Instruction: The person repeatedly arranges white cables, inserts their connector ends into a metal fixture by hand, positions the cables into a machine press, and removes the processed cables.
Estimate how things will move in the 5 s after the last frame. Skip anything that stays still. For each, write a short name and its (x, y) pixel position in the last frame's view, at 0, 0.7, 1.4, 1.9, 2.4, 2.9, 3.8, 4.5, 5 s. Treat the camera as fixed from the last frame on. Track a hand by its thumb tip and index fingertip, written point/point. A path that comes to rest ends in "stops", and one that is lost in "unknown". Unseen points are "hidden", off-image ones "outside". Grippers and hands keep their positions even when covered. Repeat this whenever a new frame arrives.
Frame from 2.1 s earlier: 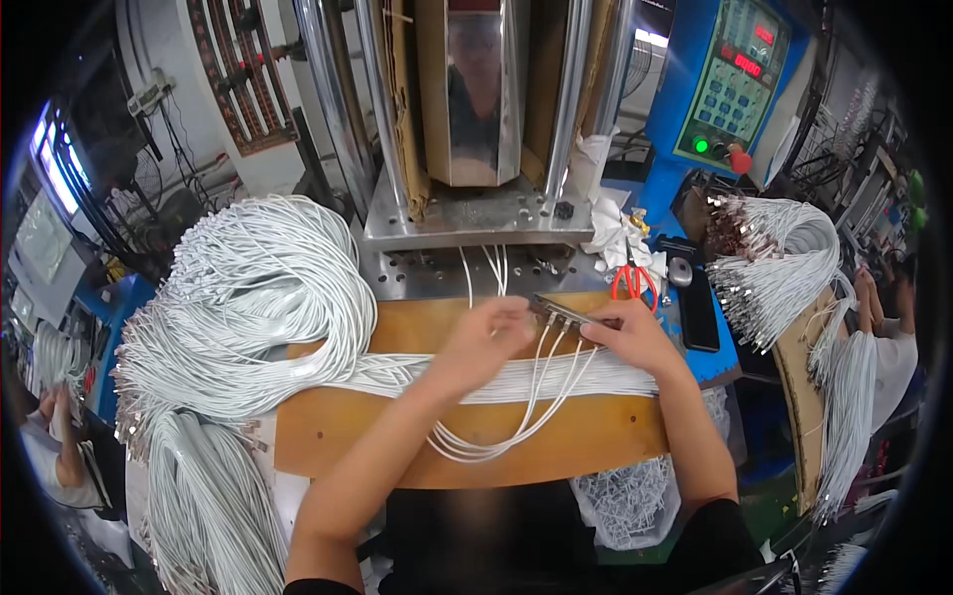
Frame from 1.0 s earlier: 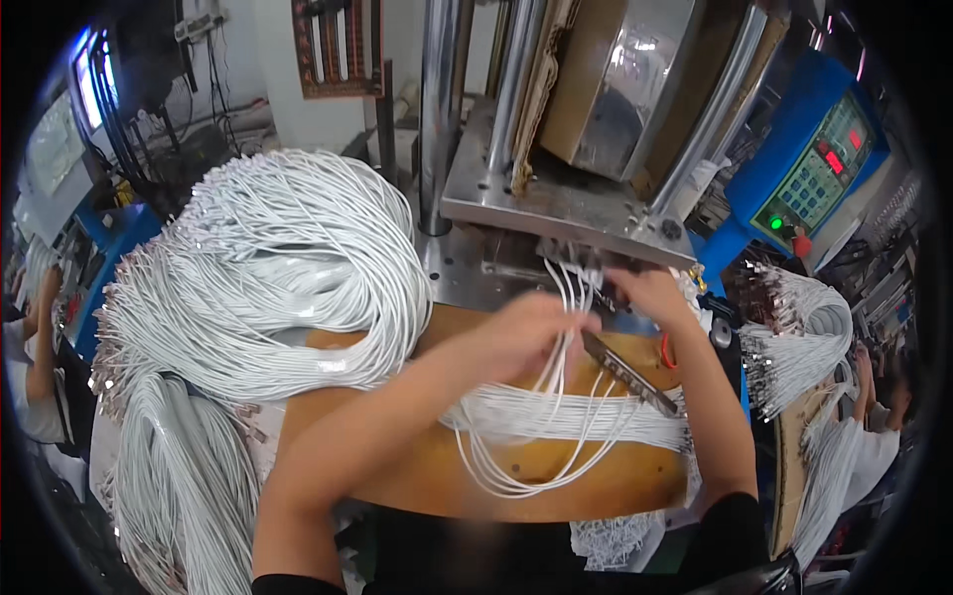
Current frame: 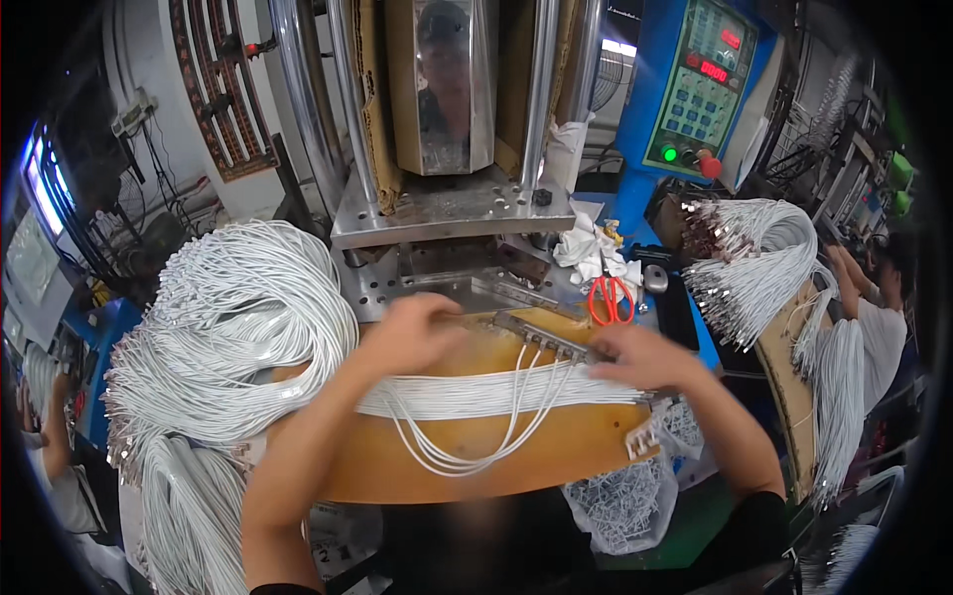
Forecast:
bunch of four white cables: (533, 402) (485, 328) (479, 317) stops
flat bundle of white cables: (499, 393) (499, 393) (499, 393) (499, 393) (499, 393) (499, 393) (499, 393) (499, 393) (472, 401)
left hand: (463, 338)/(456, 312) (486, 292)/(477, 293) (439, 266)/(442, 244) (432, 268)/(436, 246) (422, 324)/(418, 292) (392, 503)/(384, 458) (370, 495)/(387, 453) (578, 432)/(579, 382) (433, 410)/(429, 385)
right hand: (604, 359)/(604, 348) (509, 232)/(509, 221) (470, 256)/(465, 239) (481, 262)/(474, 245) (485, 254)/(481, 245) (465, 208)/(456, 202) (584, 463)/(568, 429) (496, 421)/(503, 372) (489, 416)/(503, 383)

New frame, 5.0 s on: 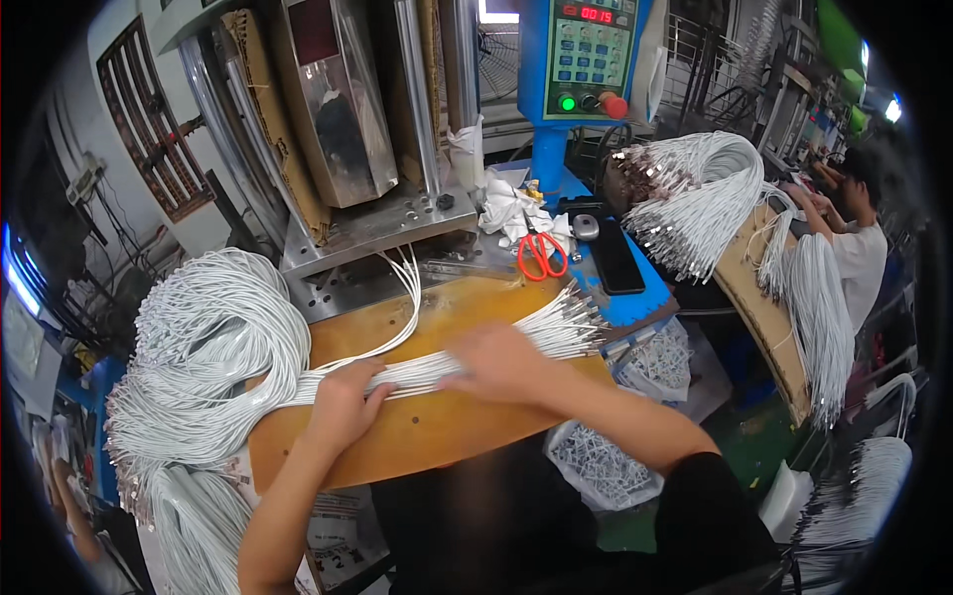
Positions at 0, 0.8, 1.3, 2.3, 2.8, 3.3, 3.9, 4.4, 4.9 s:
metal fixture bar: (469, 269) (469, 269) (469, 269) (464, 272) (451, 285) (448, 286) (457, 301) (462, 296) (463, 290)
bunch of four white cables: hidden hidden (437, 342) (449, 366) (464, 379) (470, 377) (474, 374) (480, 372) (479, 367)
flat bundle of white cables: (424, 373) (431, 370) (429, 371) (464, 369) stops
left hand: (391, 388)/(384, 366) (406, 348)/(410, 351) (393, 343)/(392, 354) (457, 296)/(473, 302) (484, 329)/(487, 327) (475, 316)/(477, 331) (467, 314)/(469, 323) (468, 316)/(468, 328) (452, 308)/(457, 321)
right hand: (445, 385)/(454, 353) (473, 351)/(473, 337) (474, 353)/(478, 335) (495, 284)/(487, 272) (490, 292)/(483, 305) (488, 301)/(476, 303) (486, 318)/(480, 309) (492, 317)/(487, 304) (493, 308)/(491, 304)

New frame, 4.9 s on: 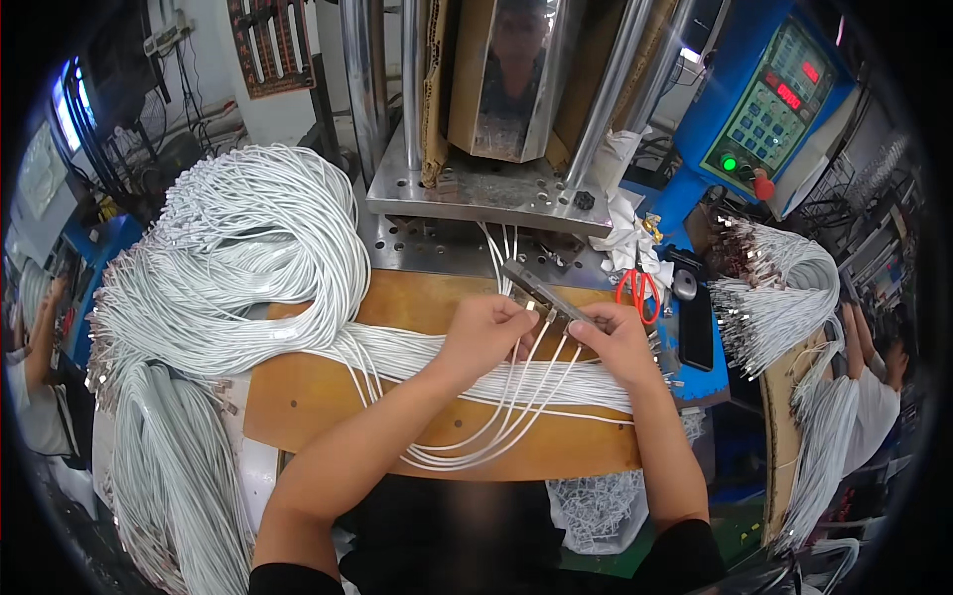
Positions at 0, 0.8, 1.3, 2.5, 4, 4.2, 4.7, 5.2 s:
metal fixture bar: (551, 297) (574, 337) (574, 337) (577, 337) hidden hidden hidden hidden
bunch of four white cables: (536, 384) (544, 402) (544, 402) (536, 396) (494, 285) stops
left hand: (536, 314)/(535, 329) (504, 251)/(508, 257) (521, 238)/(529, 248) (472, 319)/(468, 292) (469, 222)/(473, 203) (473, 214)/(483, 195) (467, 213)/(468, 190) (364, 460)/(375, 410)
right hand: (573, 329)/(570, 322) (551, 228)/(556, 218) (551, 197)/(551, 188) (619, 378)/(625, 366) (499, 220)/(494, 202) (499, 216)/(497, 197) (530, 212)/(524, 189) (584, 466)/(568, 421)

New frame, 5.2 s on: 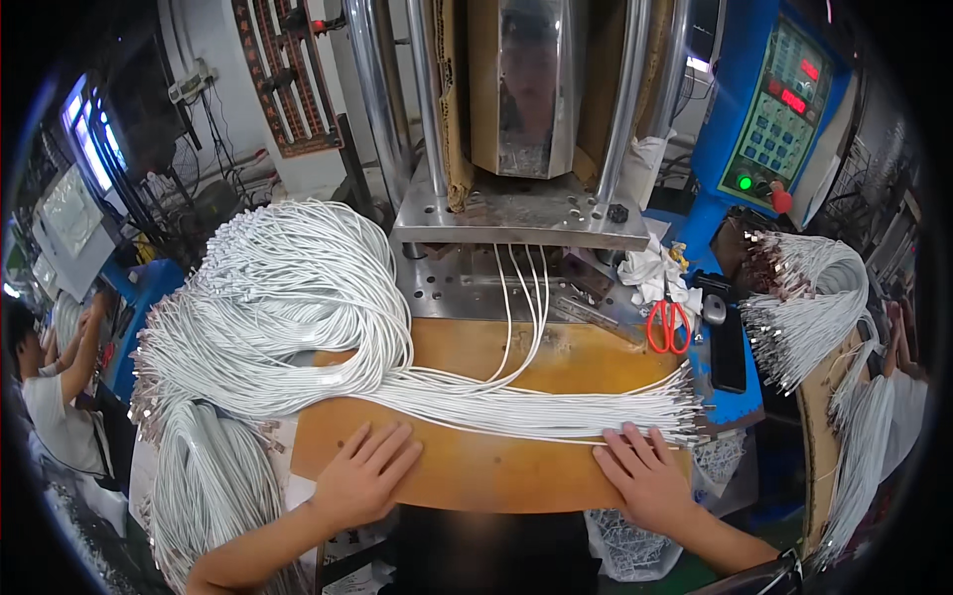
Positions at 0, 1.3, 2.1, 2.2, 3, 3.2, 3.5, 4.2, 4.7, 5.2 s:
metal fixture bar: (596, 314) (596, 314) (596, 314) (596, 314) (596, 314) (596, 314) (596, 314) (587, 318) (585, 328) (584, 329)
bunch of four white cables: hidden hidden hidden hidden (580, 375) (575, 473) (546, 429) (553, 424) (558, 425) (563, 424)
flat bundle of white cables: (524, 414) (565, 416) (540, 407) (532, 408) (558, 418) stops
left hand: (407, 494)/(418, 448) (556, 441)/(543, 391) (504, 394)/(494, 383) (508, 386)/(496, 377) (496, 403)/(493, 410) (606, 453)/(598, 464) (605, 370)/(605, 385) (591, 376)/(588, 384) (588, 379)/(586, 385) (579, 369)/(577, 383)
right hand: (620, 495)/(604, 452) (642, 431)/(659, 385) (637, 407)/(648, 390) (566, 409)/(581, 391) (629, 390)/(635, 383) (602, 409)/(596, 392) (611, 380)/(600, 348) (615, 349)/(596, 347) (613, 343)/(593, 349) (605, 360)/(600, 352)

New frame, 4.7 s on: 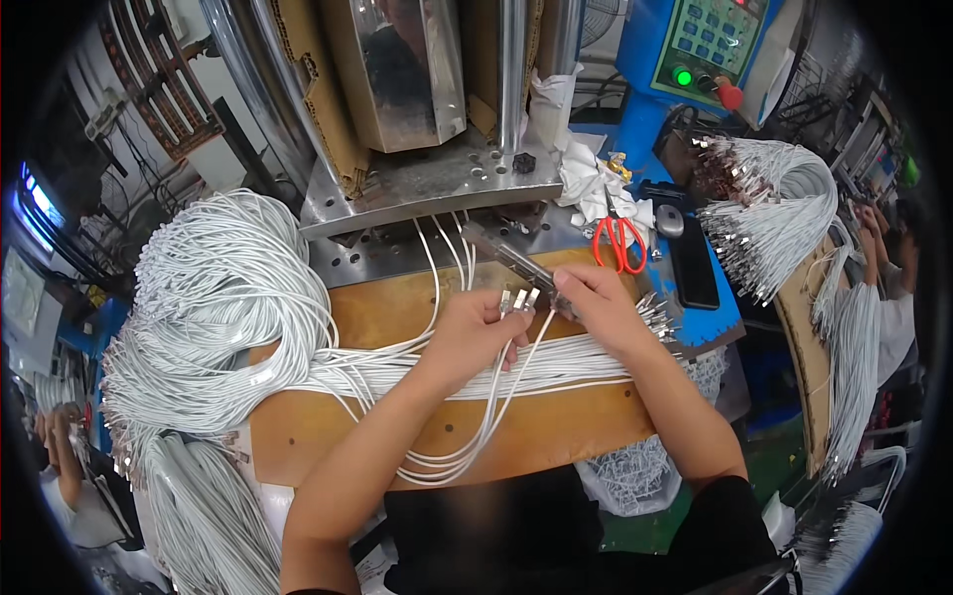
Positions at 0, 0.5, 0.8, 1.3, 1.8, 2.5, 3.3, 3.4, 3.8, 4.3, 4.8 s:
metal fixture bar: (517, 263) (515, 265) (512, 282) (515, 287) (517, 286) (514, 295) (510, 309) stops
bunch of four white cables: (456, 271) (456, 271) (456, 271) (456, 271) (456, 271) (456, 271) (456, 271) (459, 264) (471, 245) (458, 257) (159, 278)
bunch of four white cables: (506, 379) (514, 376) (514, 381) (517, 381) (521, 382) hidden hidden (530, 386) stops
left hand: (532, 321)/(532, 327) (520, 310)/(522, 326) (518, 308)/(522, 326) (498, 310)/(498, 322) (509, 297)/(507, 310) unknown
right hand: (554, 275)/(533, 285) (548, 295)/(542, 287) (542, 312)/(541, 298) (547, 315)/(546, 300) (550, 312)/(549, 296) (574, 290)/(568, 280) (596, 304)/(594, 276) (633, 280)/(632, 242) (502, 169)/(506, 155) (501, 176)/(513, 179) (543, 246)/(558, 240)

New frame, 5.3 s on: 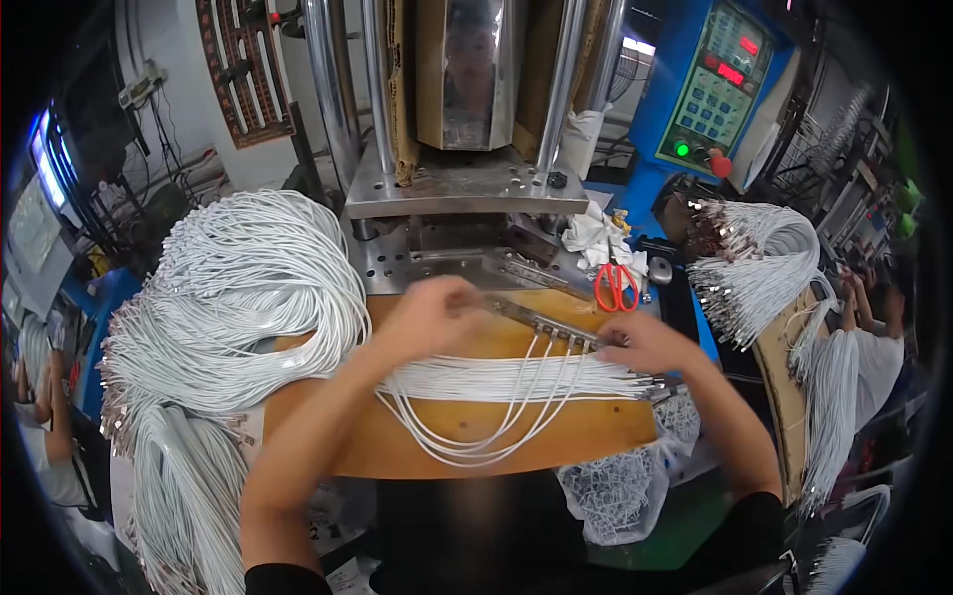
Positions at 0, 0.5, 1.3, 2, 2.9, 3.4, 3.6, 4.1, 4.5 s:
bunch of four white cables: (539, 390) (508, 279) (484, 291) (487, 289) (480, 293) stops
flat bundle of white cables: (506, 379) (506, 379) (506, 379) (506, 379) (506, 379) (506, 379) (506, 379) (506, 379) (466, 377)
left hand: (485, 321)/(475, 296) (532, 300)/(513, 300) (451, 241)/(452, 221) (440, 242)/(445, 224) (397, 476)/(388, 415) (370, 467)/(381, 424) (366, 465)/(376, 424) (393, 471)/(391, 418) (561, 393)/(552, 351)
right hand: (604, 355)/(606, 347) (537, 214)/(533, 208) (485, 237)/(477, 220) (499, 237)/(492, 219) (495, 176)/(480, 173) (593, 457)/(581, 402) unknown

